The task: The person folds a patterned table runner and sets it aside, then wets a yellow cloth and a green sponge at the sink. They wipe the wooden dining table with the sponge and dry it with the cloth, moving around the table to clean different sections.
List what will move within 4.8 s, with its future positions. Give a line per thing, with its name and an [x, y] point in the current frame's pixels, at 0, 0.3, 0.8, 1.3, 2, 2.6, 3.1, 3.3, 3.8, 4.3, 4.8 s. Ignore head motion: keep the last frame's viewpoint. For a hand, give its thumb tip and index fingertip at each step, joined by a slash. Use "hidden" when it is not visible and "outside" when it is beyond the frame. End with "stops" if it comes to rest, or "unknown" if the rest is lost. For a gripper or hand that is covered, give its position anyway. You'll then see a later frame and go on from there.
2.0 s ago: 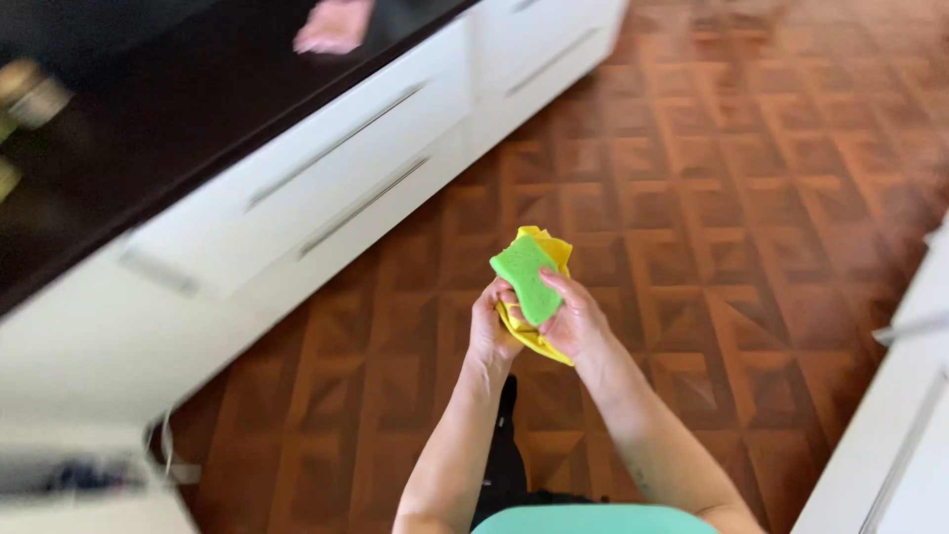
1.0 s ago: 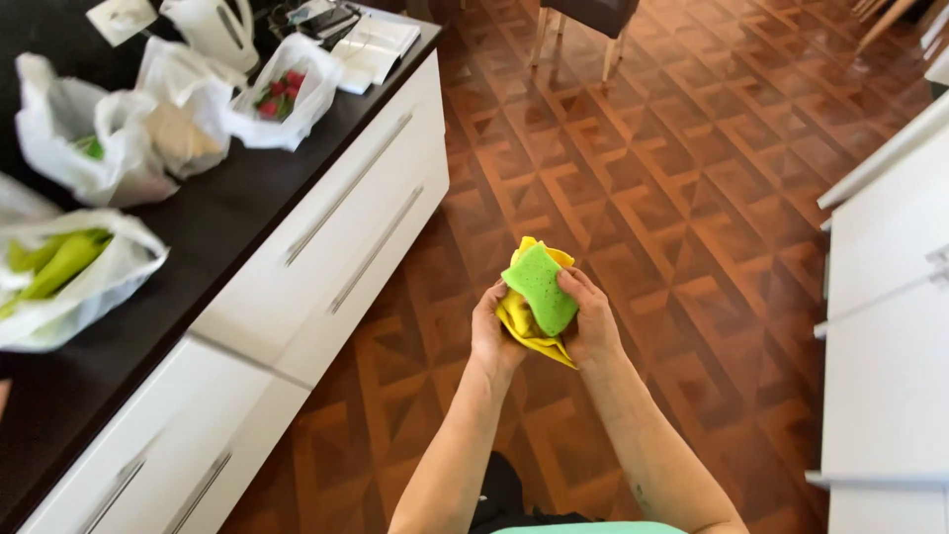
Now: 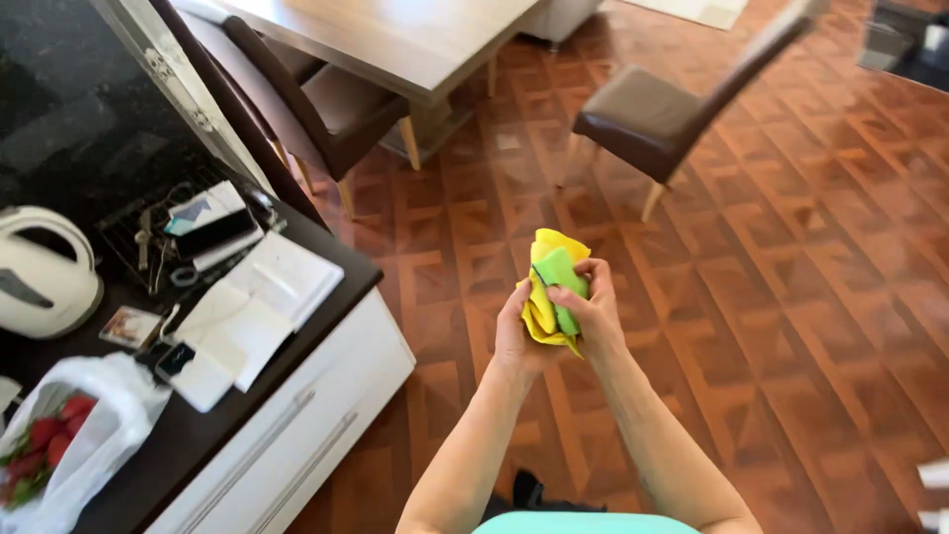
green sponge: [562, 288] [538, 175] [508, 56] [429, 83] [402, 61] [443, 50] [487, 18] [512, 4] outside outside outside
yellow cloth: [546, 294] [517, 194] [469, 91] [413, 97] [404, 91] [408, 88] [428, 53] [448, 41] [463, 16] [487, 15] [484, 12]
left hand: [532, 282]/[556, 276] [506, 182]/[517, 181] [462, 80]/[461, 85] [407, 93]/[401, 99] [400, 88]/[393, 95] [404, 85]/[395, 91] [431, 52]/[420, 53] [451, 42]/[440, 40] [471, 21]/[463, 18] [481, 14]/[482, 17] [478, 10]/[477, 14]
right hand: [550, 288]/[578, 270] [541, 160]/[537, 165] [508, 46]/[511, 43] [435, 85]/[428, 82] [406, 70]/[404, 69] [441, 63]/[443, 63] [484, 27]/[483, 29] [499, 14]/[507, 8] [507, 5]/outside outside outside

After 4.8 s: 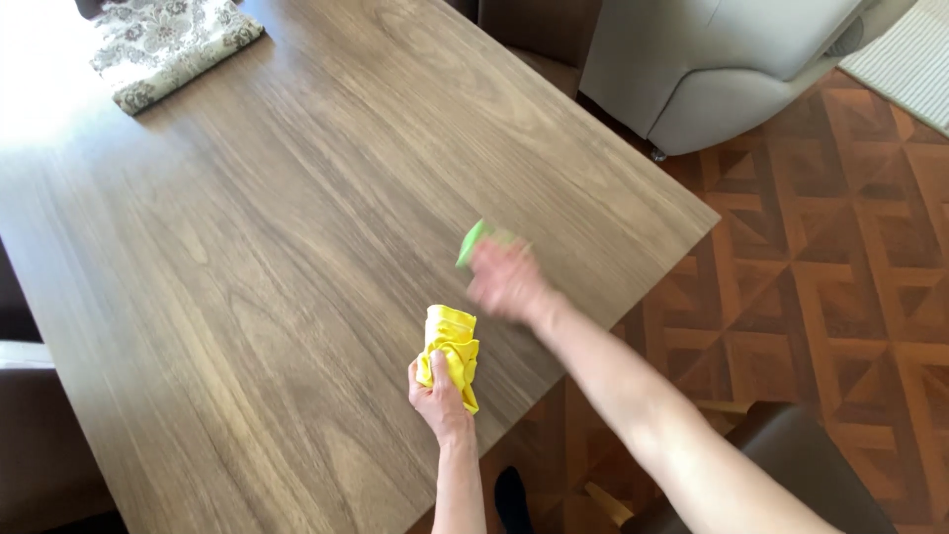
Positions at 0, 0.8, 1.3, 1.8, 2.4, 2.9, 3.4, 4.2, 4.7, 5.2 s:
green sponge: [479, 246] [596, 254] [531, 214] [511, 160] [478, 138] [532, 93] [394, 170] [411, 103] [348, 125] [403, 17]
yellow cloth: [451, 353] [485, 298] [502, 277] [466, 273] [436, 287] [398, 288] [369, 246] [345, 200] [345, 190] [310, 177]
left hand: [433, 351]/[432, 353] [472, 291]/[473, 300] [491, 269]/[488, 269] [457, 268]/[458, 276] [422, 282]/[422, 290] [383, 286]/[383, 293] [356, 241]/[355, 249] [365, 205]/[343, 207] [359, 191]/[341, 186] [326, 184]/[310, 169]
right hand: [472, 280]/[469, 254] [575, 289]/[582, 258] [526, 253]/[522, 225] [505, 198]/[502, 174] [478, 175]/[469, 154] [510, 119]/[524, 98] [406, 198]/[399, 181] [411, 127]/[406, 121] [359, 158]/[340, 131] [390, 51]/[398, 27]

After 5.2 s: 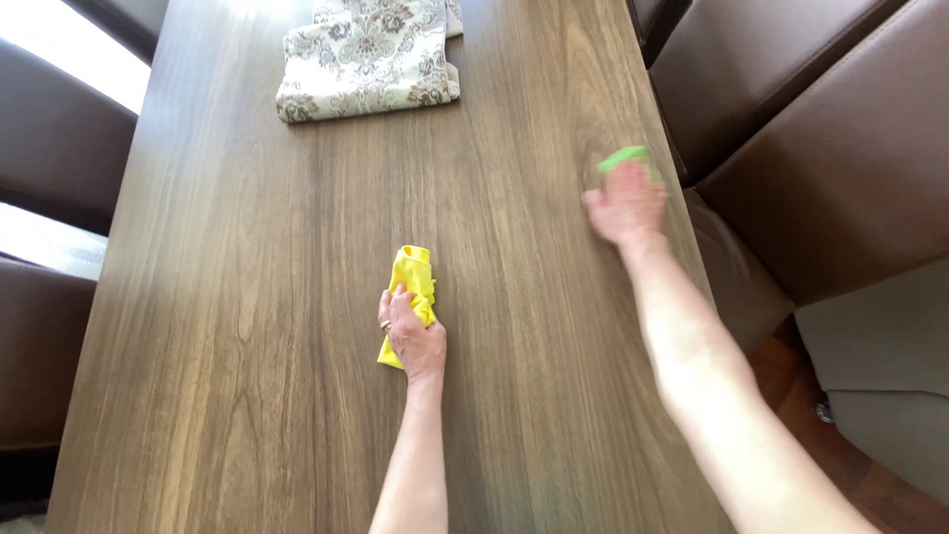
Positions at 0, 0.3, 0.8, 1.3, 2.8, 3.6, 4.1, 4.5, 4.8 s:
green sponge: [627, 165] [461, 250] [497, 196] [589, 130] [474, 137] [270, 138] [198, 206] [302, 203] [85, 325]
yellow cloth: [409, 301] [415, 276] [421, 266] [422, 258] [142, 341] [123, 308] [125, 317] [129, 379] [113, 446]
left hand: [422, 314]/[413, 296] [426, 290]/[420, 271] [430, 281]/[427, 263] [430, 275]/[430, 256] [156, 355]/[140, 338] [136, 323]/[125, 306] [134, 330]/[125, 312] [141, 393]/[131, 376] [125, 466]/[108, 440]
right hand: [586, 194]/[614, 166] [455, 292]/[444, 258] [485, 232]/[486, 196] [553, 149]/[577, 129] [436, 149]/[469, 131] [240, 164]/[269, 137] [184, 234]/[195, 214] [279, 229]/[291, 200] [51, 363]/[70, 329]

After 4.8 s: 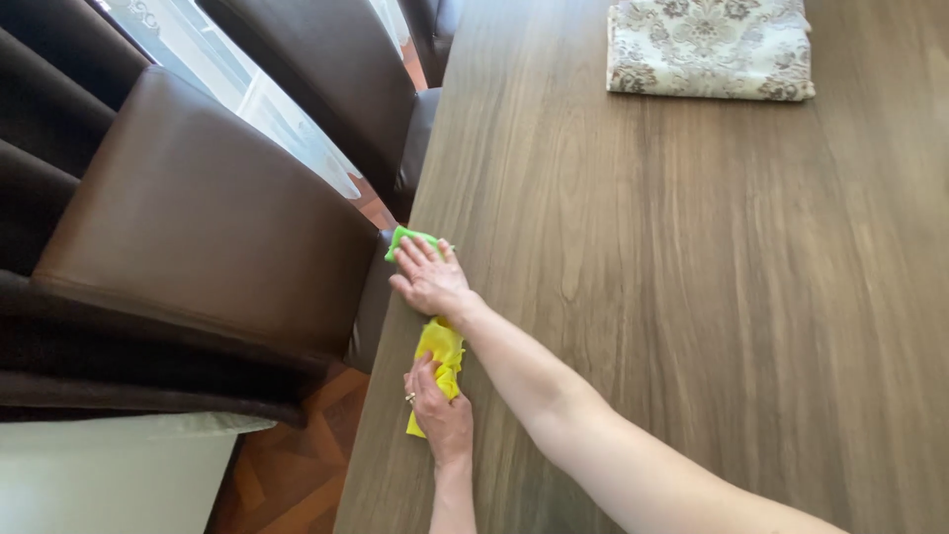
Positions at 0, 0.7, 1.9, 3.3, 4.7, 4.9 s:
green sponge: [414, 248] [854, 322] [443, 356] [471, 369] outside outside
yellow cloth: [436, 369] [511, 426] [392, 461] [328, 497] outside outside
left hand: [441, 391]/[437, 363] [520, 435]/[515, 424] [399, 483]/[396, 460] [326, 506]/[313, 497] outside outside
right hand: [390, 276]/[393, 248] [798, 319]/[836, 306] [432, 394]/[431, 355] [456, 411]/[455, 375] outside outside

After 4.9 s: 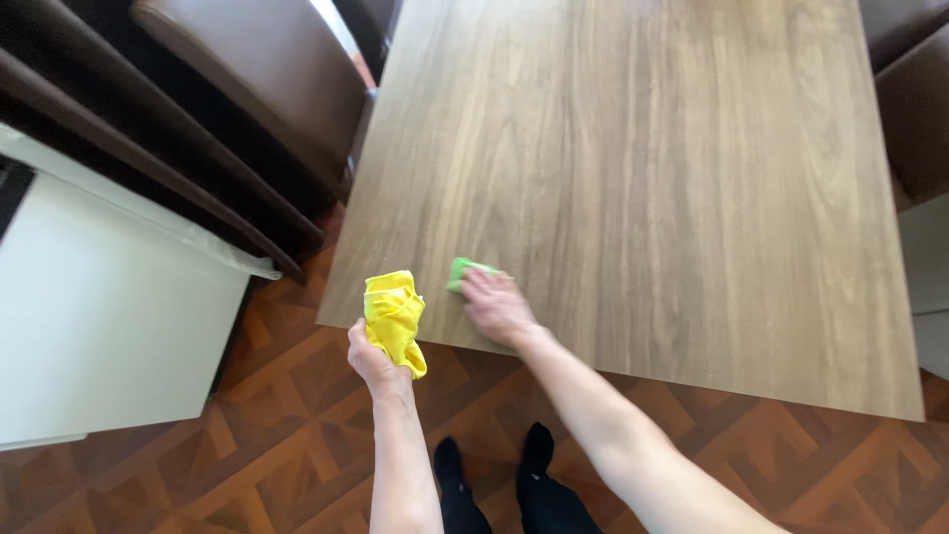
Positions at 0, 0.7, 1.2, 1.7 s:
green sponge: [472, 276] [417, 242] [443, 318] [464, 299]
yellow cloth: [394, 320] [318, 369] [361, 385] [461, 388]
left hand: [365, 318]/[371, 316] [284, 357]/[288, 350] [331, 359]/[333, 349] [464, 322]/[466, 311]
right hand: [467, 305]/[456, 282] [412, 266]/[402, 245] [460, 339]/[436, 320] [483, 337]/[487, 306]

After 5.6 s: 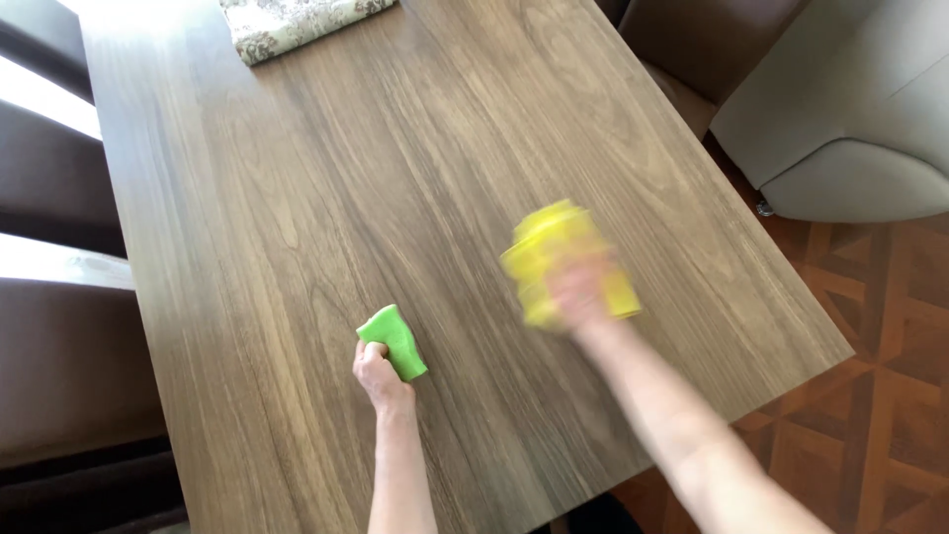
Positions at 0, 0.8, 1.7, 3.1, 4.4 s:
green sponge: [393, 341] [422, 255] [421, 195] [429, 118] [238, 232]
yellow cloth: [566, 267] [522, 220] [535, 131] [411, 73] [343, 114]
left hand: [385, 354]/[380, 338] [428, 235]/[422, 243] [413, 180]/[424, 191] [430, 104]/[427, 115] [242, 217]/[234, 226]
right hand: [559, 265]/[560, 243] [506, 242]/[492, 211] [510, 158]/[499, 121] [394, 92]/[380, 67] [305, 129]/[315, 94]

